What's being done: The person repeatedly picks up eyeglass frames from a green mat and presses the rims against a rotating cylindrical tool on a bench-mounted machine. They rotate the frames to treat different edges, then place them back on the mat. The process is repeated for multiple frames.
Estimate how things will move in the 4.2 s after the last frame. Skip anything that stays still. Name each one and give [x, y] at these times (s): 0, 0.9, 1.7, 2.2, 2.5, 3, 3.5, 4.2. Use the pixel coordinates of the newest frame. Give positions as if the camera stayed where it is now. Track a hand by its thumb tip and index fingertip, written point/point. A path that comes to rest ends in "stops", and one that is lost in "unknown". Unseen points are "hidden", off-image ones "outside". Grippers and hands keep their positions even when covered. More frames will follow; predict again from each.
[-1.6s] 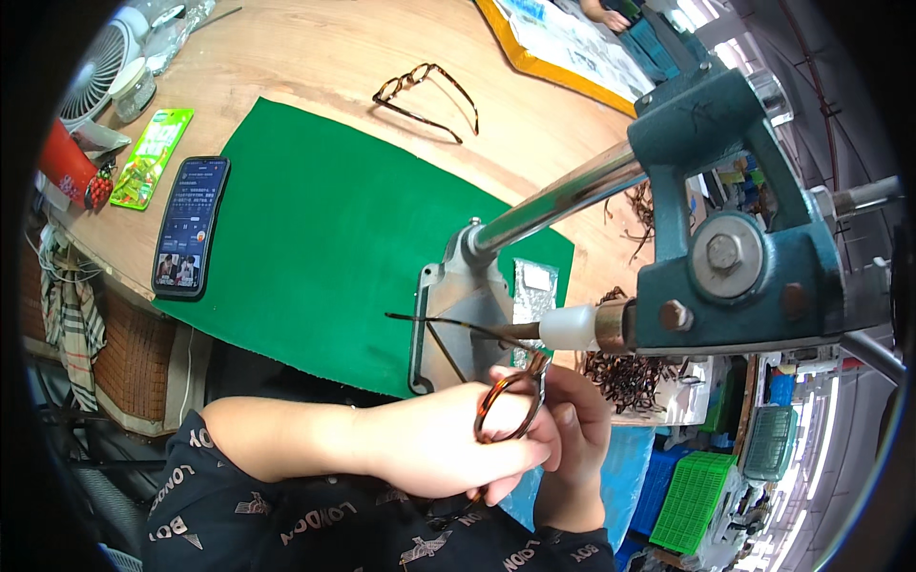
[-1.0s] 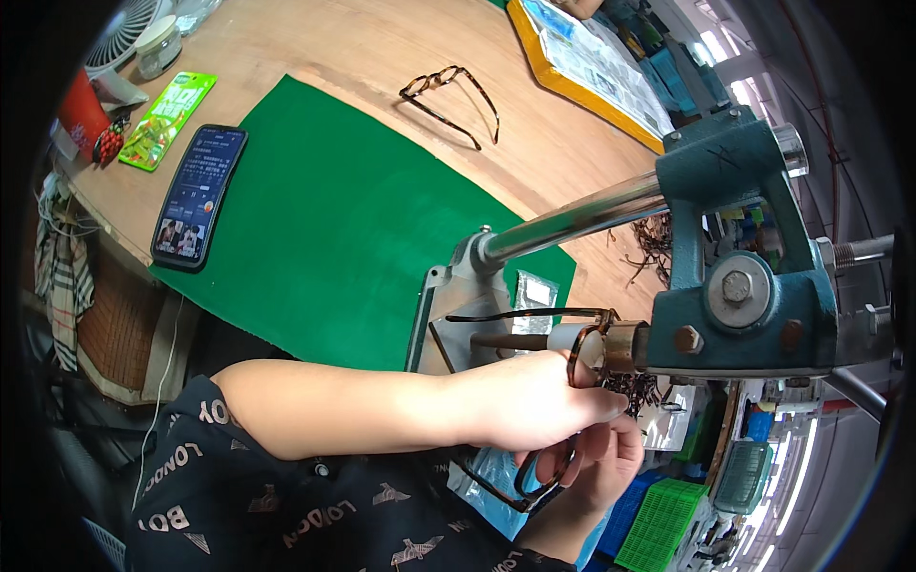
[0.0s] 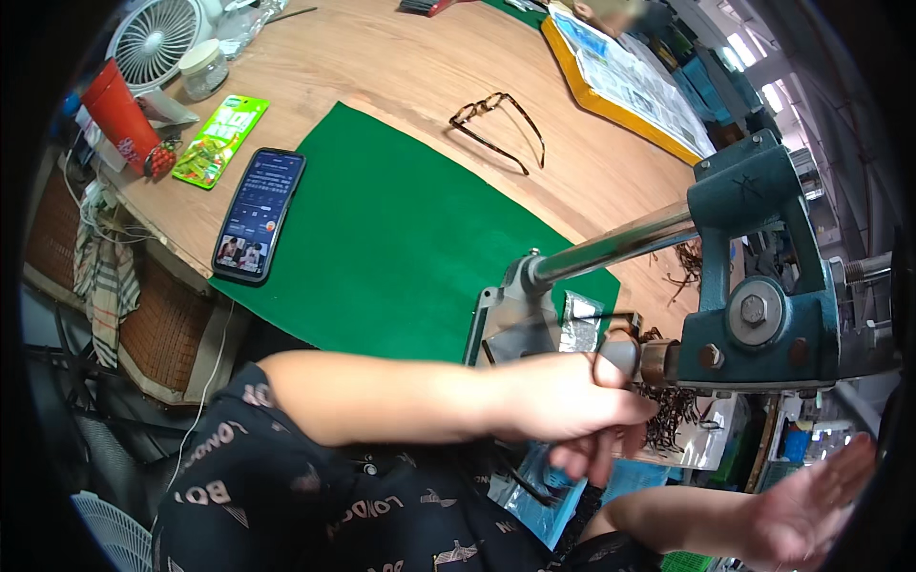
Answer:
dark tortoiseshell eyeglass frame: [601, 393] [373, 266] stops
amber tortoiseshell eyeglass frame: [491, 120] hidden [445, 201] [471, 209] [468, 217] [482, 233] [517, 262] [568, 341]
left hand: [652, 404]/[626, 454] [523, 41]/[530, 46] [447, 224]/[491, 171] [485, 282]/[511, 203] [503, 309]/[478, 184] [488, 337]/[475, 202] [521, 404]/[503, 236] [523, 444]/[574, 357]

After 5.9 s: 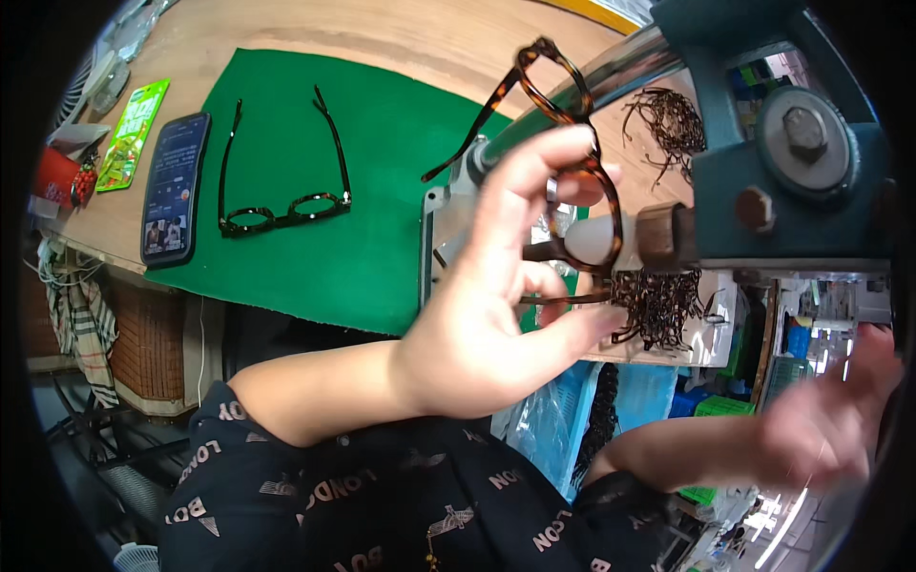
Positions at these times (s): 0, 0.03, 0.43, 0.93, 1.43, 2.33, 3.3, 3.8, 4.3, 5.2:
amber tortoiseshell eyeglass frame: [572, 164] [573, 163] [486, 159] [407, 334] [474, 397] [475, 402] [597, 327] [618, 332] [565, 279] [284, 180]
left hand: [601, 317]/[578, 126] [590, 316]/[560, 120] [477, 298]/[465, 137] [494, 439]/[462, 424] [507, 436]/[500, 438] [514, 444]/[507, 446] [675, 308]/[644, 380] [688, 311]/[675, 374] [639, 308]/[603, 372] [402, 350]/[404, 346]
right hand: [871, 432]/[886, 374] [815, 383]/[825, 342] [557, 329]/[564, 325] [556, 327]/[561, 323] [548, 353]/[558, 353] [519, 367]/[529, 350] [639, 355]/[634, 348] unknown

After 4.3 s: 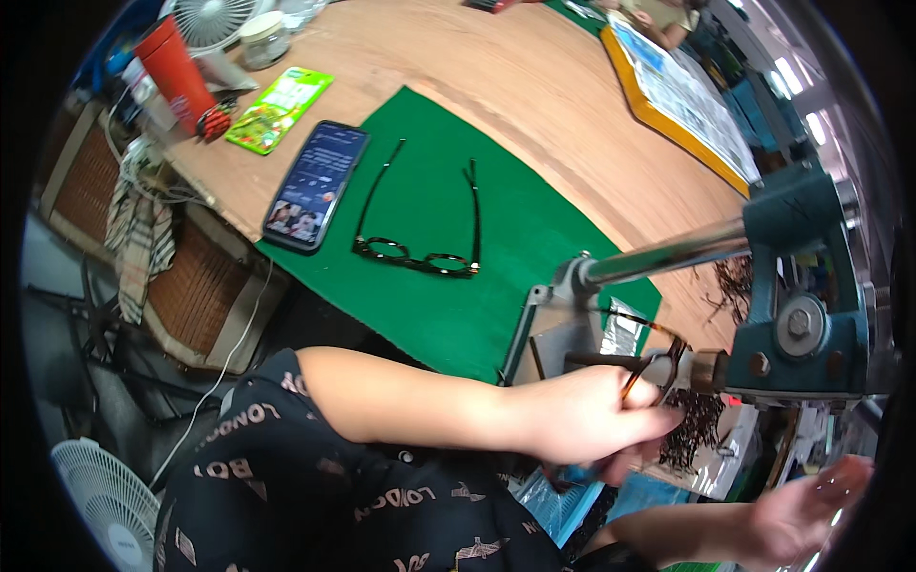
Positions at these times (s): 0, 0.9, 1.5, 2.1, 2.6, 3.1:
amber tortoiseshell eyeglass frame: [637, 383] [440, 232] [440, 232] hidden hidden hidden
left hand: [677, 415]/[638, 457] [471, 405]/[476, 402] [458, 462]/[474, 452] [553, 463]/[543, 445] [556, 518]/[529, 482] [584, 523]/[574, 517]

